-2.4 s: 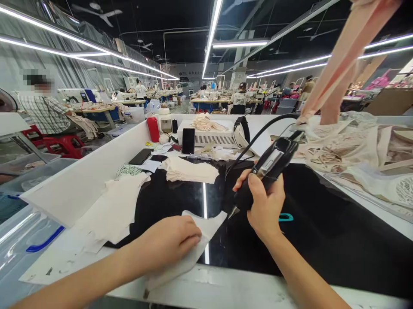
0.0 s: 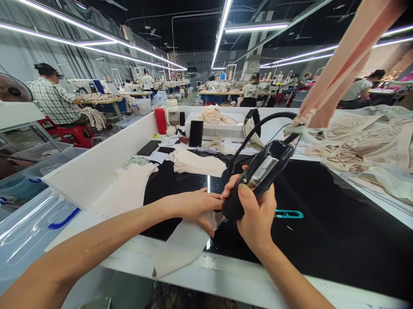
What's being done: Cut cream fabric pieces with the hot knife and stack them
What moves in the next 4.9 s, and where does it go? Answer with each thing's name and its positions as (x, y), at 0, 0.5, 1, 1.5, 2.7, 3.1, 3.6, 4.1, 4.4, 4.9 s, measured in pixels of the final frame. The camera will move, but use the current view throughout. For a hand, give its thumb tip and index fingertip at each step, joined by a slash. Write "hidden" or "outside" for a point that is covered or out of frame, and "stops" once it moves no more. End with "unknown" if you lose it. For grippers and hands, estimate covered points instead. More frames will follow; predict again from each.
black electric hot knife: (257, 178) (274, 171) (272, 180) (286, 190) (252, 157) (246, 157) (249, 159) (250, 161) (259, 163) (255, 166)
cream fabric piece: (187, 239) (192, 232) (197, 223) (198, 227) (200, 229) (200, 229) (200, 230) (200, 229) (199, 232) (200, 233)
left hand: (213, 234)/(227, 217) (199, 225)/(205, 229) (207, 206)/(217, 208) (201, 211)/(213, 211) (203, 211)/(212, 214) (203, 211)/(212, 214) (203, 212)/(213, 214) (202, 212)/(212, 216) (206, 216)/(215, 220) (204, 221)/(214, 225)
right hand: (237, 183)/(244, 180) (251, 175)/(257, 172) (246, 185)/(253, 174) (260, 196)/(265, 182) (234, 161)/(246, 155) (229, 160)/(239, 156) (230, 161)/(241, 158) (231, 164)/(241, 160) (238, 166)/(248, 161) (234, 170)/(244, 164)

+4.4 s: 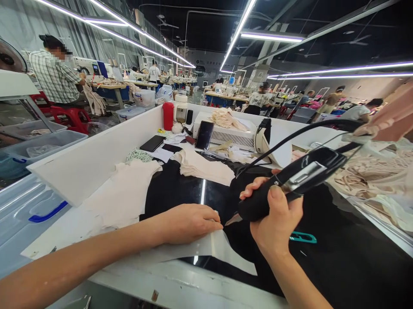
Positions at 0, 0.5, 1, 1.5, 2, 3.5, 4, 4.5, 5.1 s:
black electric hot knife: (292, 182) (288, 185) (285, 187) (294, 194) (349, 222) (320, 207) (307, 199) (304, 194) (394, 204)
cream fabric piece: (203, 245) (203, 245) (203, 246) (203, 247) (200, 236) stops
left hand: (211, 228)/(220, 233) (209, 232)/(220, 237) (209, 235)/(220, 239) (209, 236)/(220, 240) (222, 246)/(229, 247) (222, 256)/(226, 252) (221, 260)/(230, 252) (216, 237)/(221, 234) (209, 212)/(208, 212)
right hand: (266, 182)/(274, 176) (262, 186)/(269, 179) (259, 187)/(266, 180) (263, 193)/(272, 185) (307, 221)/(306, 202) (281, 205)/(289, 194) (274, 198)/(282, 190) (272, 193)/(280, 184) (269, 231)/(271, 210)

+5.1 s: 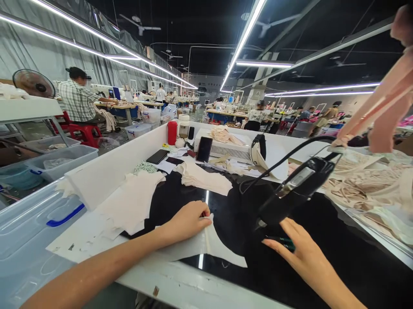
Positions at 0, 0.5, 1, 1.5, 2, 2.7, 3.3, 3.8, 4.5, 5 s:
cream fabric piece: (199, 242) (200, 243) (204, 252) (199, 255) (199, 257) (198, 257) (199, 259) (199, 259) (194, 252) (178, 228)
teal thread snips: (284, 242) (289, 253) (258, 244) (217, 233) (216, 235) (217, 235) (219, 238) (221, 239) (242, 232) (217, 225)
left hand: (208, 221)/(207, 220) (216, 219)/(213, 224) (223, 227)/(216, 232) (227, 227)/(222, 231) (228, 230)/(222, 232) (227, 229)/(221, 231) (228, 230)/(221, 232) (227, 232)/(221, 234) (222, 227)/(216, 228) (204, 199)/(201, 202)
right hand: (264, 240)/(267, 220) (292, 256)/(294, 256) unknown

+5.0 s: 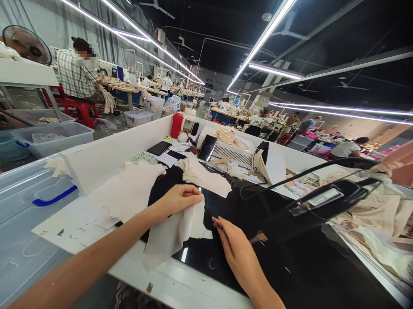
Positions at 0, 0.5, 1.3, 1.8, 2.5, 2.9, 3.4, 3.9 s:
cream fabric piece: (179, 226) (177, 223) (204, 237) (229, 253) (212, 213) (209, 174) (206, 178) (207, 178)
teal thread snips: (219, 227) (318, 294) (321, 282) (321, 282) hidden hidden hidden hidden
cream fabric piece: (129, 189) (129, 189) (129, 189) (129, 189) (129, 189) (129, 189) (129, 189) (119, 197)
left hand: (207, 199)/(202, 201) (205, 190)/(199, 194) (220, 204)/(205, 204) (209, 228)/(200, 230) (211, 182)/(198, 191) (202, 154)/(198, 155) (191, 165)/(187, 164) (147, 171)/(144, 166)
right hand: (220, 231)/(212, 221) (308, 289)/(302, 281) (238, 285)/(225, 260) (232, 228)/(216, 233) (212, 197)/(208, 198) (226, 172)/(225, 173) (220, 179)/(219, 176) (203, 199)/(199, 198)

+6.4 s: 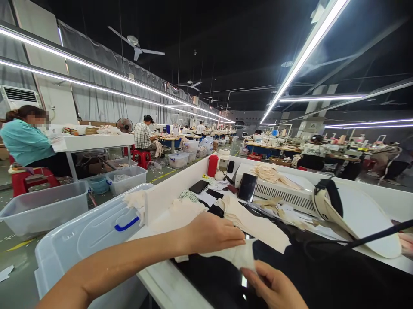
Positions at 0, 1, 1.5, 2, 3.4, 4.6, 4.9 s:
black electric hot knife: hidden hidden hidden outside (369, 275) (357, 269) (355, 269)
cream fabric piece: (229, 253) (252, 268) (256, 279) (252, 277) (248, 274) (248, 270) (248, 269)
left hand: (242, 245)/(239, 249) outside/(259, 298) outside/(260, 307) outside outside outside outside

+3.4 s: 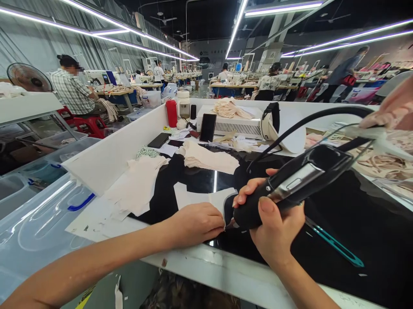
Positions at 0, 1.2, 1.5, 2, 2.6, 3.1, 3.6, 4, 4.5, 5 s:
black electric hot knife: (292, 185) (287, 182) (287, 183) (284, 181) (285, 180) (284, 180) (284, 179) (286, 177) (279, 178) (277, 178)
left hand: (225, 230)/(220, 232) (221, 221)/(224, 224) (215, 220)/(223, 228) (219, 234)/(222, 224) (220, 234)/(220, 223) (219, 233)/(221, 224) (218, 233)/(221, 228) stops
right hand: (257, 194)/(269, 177) (253, 191)/(264, 177) (253, 192)/(264, 179) (252, 189)/(266, 174) (251, 189)/(265, 174) (252, 190)/(265, 171) (251, 188)/(264, 172) (253, 184)/(267, 169) (249, 185)/(261, 171) (247, 183)/(258, 175)

